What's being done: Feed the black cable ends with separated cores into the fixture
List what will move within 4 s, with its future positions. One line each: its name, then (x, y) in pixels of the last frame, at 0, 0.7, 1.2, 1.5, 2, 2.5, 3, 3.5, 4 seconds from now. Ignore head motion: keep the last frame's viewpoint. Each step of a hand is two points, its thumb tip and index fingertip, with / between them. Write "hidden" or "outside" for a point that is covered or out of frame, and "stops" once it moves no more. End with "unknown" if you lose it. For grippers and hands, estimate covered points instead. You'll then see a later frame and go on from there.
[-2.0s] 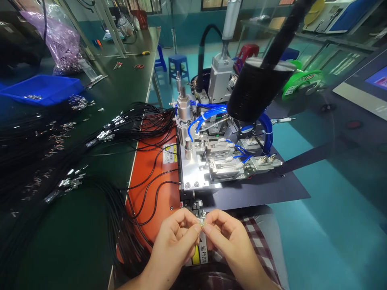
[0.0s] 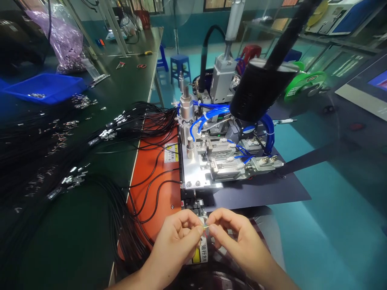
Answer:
black cable with separated cores: (204, 228) (206, 233) (200, 202) stops
left hand: (209, 224)/(201, 232) (212, 230)/(204, 235) (188, 209)/(200, 204) (185, 208)/(201, 201) (188, 208)/(200, 200) stops
right hand: (208, 224)/(208, 231) (209, 225)/(216, 240) (207, 197)/(210, 208) (206, 197)/(210, 207) stops

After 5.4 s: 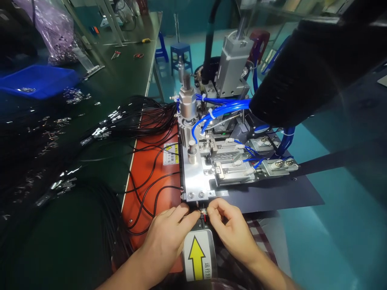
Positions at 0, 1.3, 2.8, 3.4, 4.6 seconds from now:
left hand: (190, 219)/(200, 212) (186, 221)/(200, 214) (185, 221)/(201, 216) (183, 221)/(200, 215) (186, 226)/(199, 214)
right hand: (209, 208)/(212, 219) (202, 219)/(208, 229) (208, 207)/(207, 215) stops

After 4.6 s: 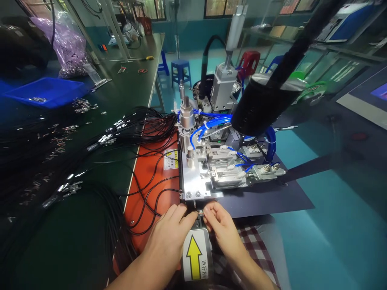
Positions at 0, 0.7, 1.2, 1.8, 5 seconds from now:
black cable with separated cores: (200, 213) (200, 212) (185, 215) (173, 201) (158, 175)
left hand: (185, 226)/(197, 214) (188, 224)/(199, 214) (164, 240)/(174, 218) (165, 223)/(175, 205) (226, 260)/(222, 251)
right hand: (204, 206)/(206, 215) (205, 204)/(207, 217) (204, 206)/(205, 216) (229, 229)/(228, 241) (224, 246)/(222, 241)

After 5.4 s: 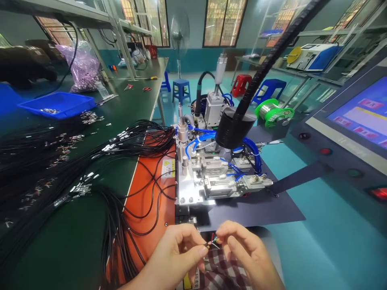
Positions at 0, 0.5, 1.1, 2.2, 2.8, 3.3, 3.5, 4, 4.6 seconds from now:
black cable with separated cores: (209, 244) (208, 241) (207, 239) (201, 232) (201, 235) (206, 249) (199, 235) (196, 231) (197, 230)
left hand: (214, 248)/(205, 253) (209, 240)/(207, 252) (209, 238)/(205, 240) (203, 229)/(199, 238) (203, 232)/(199, 241) (209, 247)/(200, 251) (205, 234)/(194, 242) (202, 229)/(192, 237) (200, 227)/(191, 237)
right hand: (224, 236)/(217, 238) (221, 236)/(215, 245) (208, 240)/(213, 256) (205, 227)/(206, 238) (205, 232)/(206, 242) (202, 236)/(207, 246) (202, 224)/(206, 235) (197, 229)/(201, 238) (197, 227)/(201, 236)

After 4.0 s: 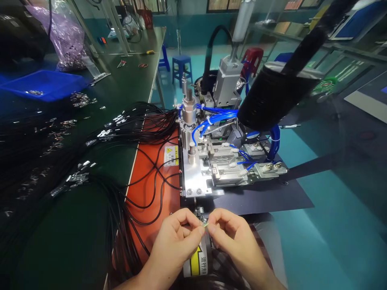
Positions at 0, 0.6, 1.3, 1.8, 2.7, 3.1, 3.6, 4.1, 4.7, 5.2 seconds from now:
black cable with separated cores: (204, 226) (205, 224) (204, 225) (206, 227) (201, 222) (201, 212) (200, 209) stops
left hand: (212, 225)/(200, 231) (209, 222)/(199, 231) (211, 224)/(199, 233) (209, 228)/(201, 235) (196, 225)/(198, 227) (188, 218)/(200, 216) (186, 217)/(199, 210) (189, 217)/(201, 208) (187, 218)/(201, 209) (188, 215)/(196, 214)
right hand: (205, 223)/(210, 231) (205, 221)/(209, 230) (208, 221)/(212, 235) (214, 215)/(217, 229) (215, 212)/(220, 225) (207, 207)/(212, 218) (205, 205)/(208, 214) stops

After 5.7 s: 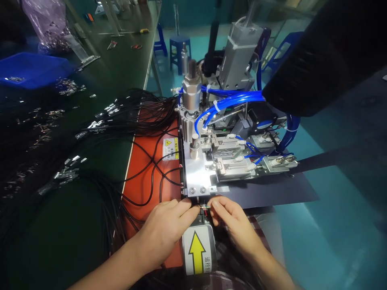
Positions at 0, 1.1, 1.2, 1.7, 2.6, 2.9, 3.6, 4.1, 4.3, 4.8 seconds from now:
black cable with separated cores: (202, 208) (202, 208) (201, 207) (201, 209) (201, 208) (200, 208) (201, 208) (200, 207) (173, 222) (169, 221)
left hand: (191, 215)/(200, 210) (194, 217)/(200, 211) (194, 218)/(199, 211) (194, 218)/(198, 212) (189, 214)/(199, 211) (191, 215)/(199, 211) (189, 213)/(198, 212) (176, 219)/(193, 208) (155, 237)/(162, 237) (154, 226)/(149, 236)
right hand: (211, 200)/(210, 210) (204, 212)/(207, 219) (206, 213)/(208, 220) (208, 205)/(210, 213) (208, 198)/(206, 207) (205, 201)/(207, 208) (211, 200)/(209, 211) (207, 200)/(209, 212) stops

